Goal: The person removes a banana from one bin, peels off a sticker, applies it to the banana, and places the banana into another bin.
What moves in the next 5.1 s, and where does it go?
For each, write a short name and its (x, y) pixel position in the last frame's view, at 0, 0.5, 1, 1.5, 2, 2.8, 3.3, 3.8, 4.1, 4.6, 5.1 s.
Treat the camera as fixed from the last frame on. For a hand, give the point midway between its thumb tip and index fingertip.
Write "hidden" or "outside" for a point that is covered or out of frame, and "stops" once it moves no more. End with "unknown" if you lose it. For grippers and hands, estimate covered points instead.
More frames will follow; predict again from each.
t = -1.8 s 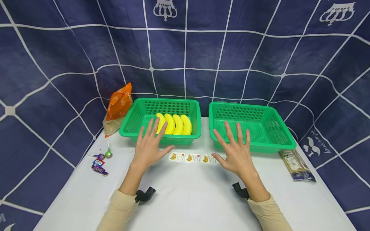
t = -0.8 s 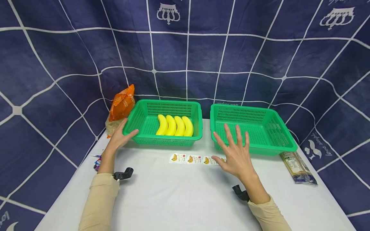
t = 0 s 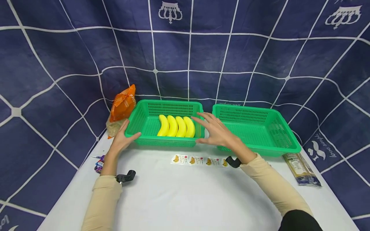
yellow banana: (165, 126) (165, 126) (165, 126) (165, 126) (165, 126) (162, 127) (163, 124) (169, 117) (174, 115) (186, 118) (200, 131)
right hand: (191, 130) (172, 118) (162, 114) (162, 118) (159, 124) (158, 126) (161, 121) (167, 115) (172, 114) (185, 116) (197, 133)

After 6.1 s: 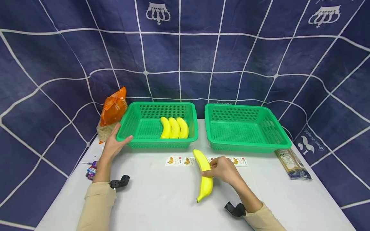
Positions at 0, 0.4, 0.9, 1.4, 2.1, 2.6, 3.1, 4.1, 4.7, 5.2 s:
yellow banana: (206, 175) (209, 182) (212, 185) stops
right hand: (204, 172) (208, 180) (209, 183) (209, 184) (210, 184) (210, 183) (209, 183) (201, 171) (171, 162) (168, 161)

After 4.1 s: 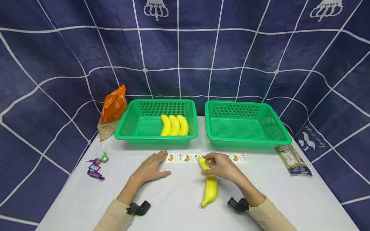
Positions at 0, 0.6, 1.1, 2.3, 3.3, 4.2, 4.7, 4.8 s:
right hand: (201, 168) (170, 159) (168, 159) (169, 161) (169, 158) (171, 158) (174, 155) (176, 154)

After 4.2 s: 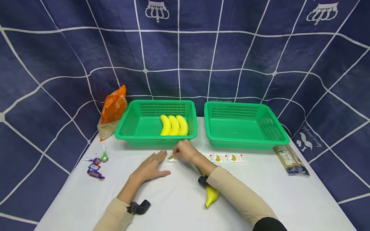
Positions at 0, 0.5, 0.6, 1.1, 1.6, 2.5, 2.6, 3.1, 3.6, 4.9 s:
white sticker with banana picture: (174, 157) (178, 156) (181, 157) (194, 158) (205, 159) (212, 170) (212, 170) (210, 173) stops
left hand: (166, 164) (165, 164) (165, 164) (170, 165) (199, 177) unknown
right hand: (171, 157) (174, 154) (176, 154) (190, 154) (204, 156) (212, 167) (212, 168) (211, 171) (211, 172) (212, 177)

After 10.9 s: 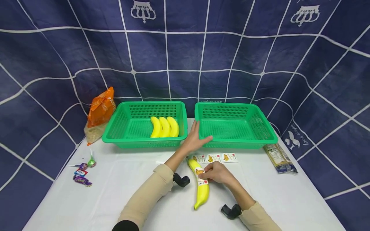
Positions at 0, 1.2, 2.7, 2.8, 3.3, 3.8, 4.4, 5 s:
yellow banana: (203, 184) (204, 182) (244, 142) (246, 137) (245, 120) (244, 119) (245, 125) (246, 128)
white sticker with banana picture: (201, 176) (202, 176) (241, 137) (243, 133) (244, 117) (243, 117) (244, 123) (245, 127)
right hand: (200, 177) (201, 178) (240, 137) (242, 132) (243, 117) (243, 117) (244, 125) (247, 127)

